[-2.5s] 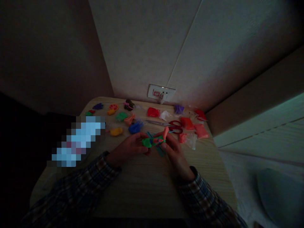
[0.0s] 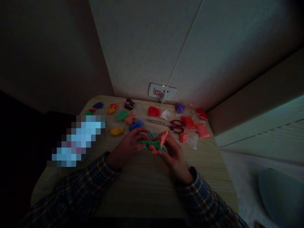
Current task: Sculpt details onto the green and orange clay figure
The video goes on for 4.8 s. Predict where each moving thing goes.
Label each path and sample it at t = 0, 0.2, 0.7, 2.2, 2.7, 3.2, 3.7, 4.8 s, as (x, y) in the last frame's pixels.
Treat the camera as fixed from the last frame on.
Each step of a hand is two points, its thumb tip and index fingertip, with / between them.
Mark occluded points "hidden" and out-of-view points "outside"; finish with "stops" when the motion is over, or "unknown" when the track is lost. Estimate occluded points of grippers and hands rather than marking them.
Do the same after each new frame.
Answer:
green and orange clay figure: (154, 145) (154, 145) (154, 142) (155, 145) (153, 147) (150, 150) (148, 148) (148, 155)
left hand: (149, 146)/(148, 133) (149, 147)/(148, 133) (148, 150)/(148, 140) (149, 147)/(146, 138) (149, 148)/(146, 137) (147, 144)/(148, 132) (148, 144)/(146, 134) (150, 150)/(150, 138)
right hand: (157, 149)/(154, 146) (156, 149)/(154, 147) (157, 146)/(154, 141) (157, 150)/(153, 145) (154, 152)/(151, 146) (154, 155)/(151, 143) (156, 144)/(152, 141) (154, 149)/(152, 140)

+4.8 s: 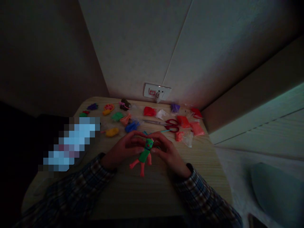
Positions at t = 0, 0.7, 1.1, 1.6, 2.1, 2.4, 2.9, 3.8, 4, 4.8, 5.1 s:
green and orange clay figure: (144, 155) (143, 157) (144, 158) (135, 158) (142, 153) (146, 151) (147, 157) (144, 157) (144, 160) stops
left hand: (146, 150)/(146, 138) (144, 151)/(148, 139) (146, 153)/(150, 140) (136, 147)/(147, 134) (142, 149)/(144, 137) (147, 150)/(146, 135) (147, 154)/(146, 139) (145, 153)/(143, 138) (145, 155)/(143, 140) (144, 159)/(142, 147) (141, 158)/(137, 158)
right hand: (150, 149)/(147, 140) (153, 155)/(148, 141) (153, 153)/(149, 141) (161, 147)/(157, 135) (162, 138)/(156, 135) (154, 140)/(151, 139) (157, 138)/(154, 137) (165, 135)/(161, 133) (164, 135)/(161, 134) (161, 139)/(158, 140) (153, 154)/(154, 158)

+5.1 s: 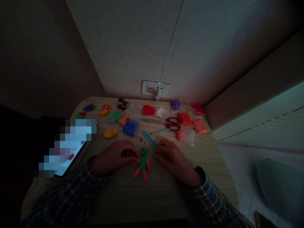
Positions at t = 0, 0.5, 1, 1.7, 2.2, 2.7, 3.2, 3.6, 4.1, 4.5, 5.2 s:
green and orange clay figure: (143, 163) (142, 163) (144, 157) (147, 149) (152, 145) (152, 145) (152, 147) (152, 147) (151, 148) stops
left hand: (140, 160)/(137, 159) (141, 162)/(137, 161) (143, 157)/(138, 156) (144, 151)/(140, 144) (144, 146)/(143, 142) (144, 154)/(148, 145) (146, 157)/(151, 145) (144, 153)/(150, 144) (146, 157)/(150, 147) (146, 158)/(151, 147) (147, 156)/(148, 148)
right hand: (152, 155)/(154, 159) (147, 166)/(147, 163) (148, 157)/(149, 156) (150, 154)/(151, 147) (153, 147)/(153, 146) (153, 147)/(154, 145) (153, 149)/(153, 146) (153, 149)/(154, 147) (153, 150)/(154, 149) stops

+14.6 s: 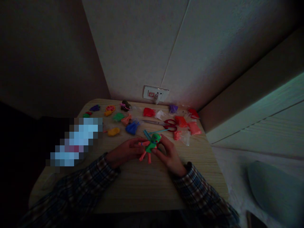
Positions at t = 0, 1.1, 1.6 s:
green and orange clay figure: (151, 146) (143, 150) (143, 160)
left hand: (146, 152)/(149, 142) (145, 148)/(145, 139) (144, 158)/(146, 143)
right hand: (151, 148)/(151, 147) (144, 152)/(145, 150) (145, 156)/(146, 156)

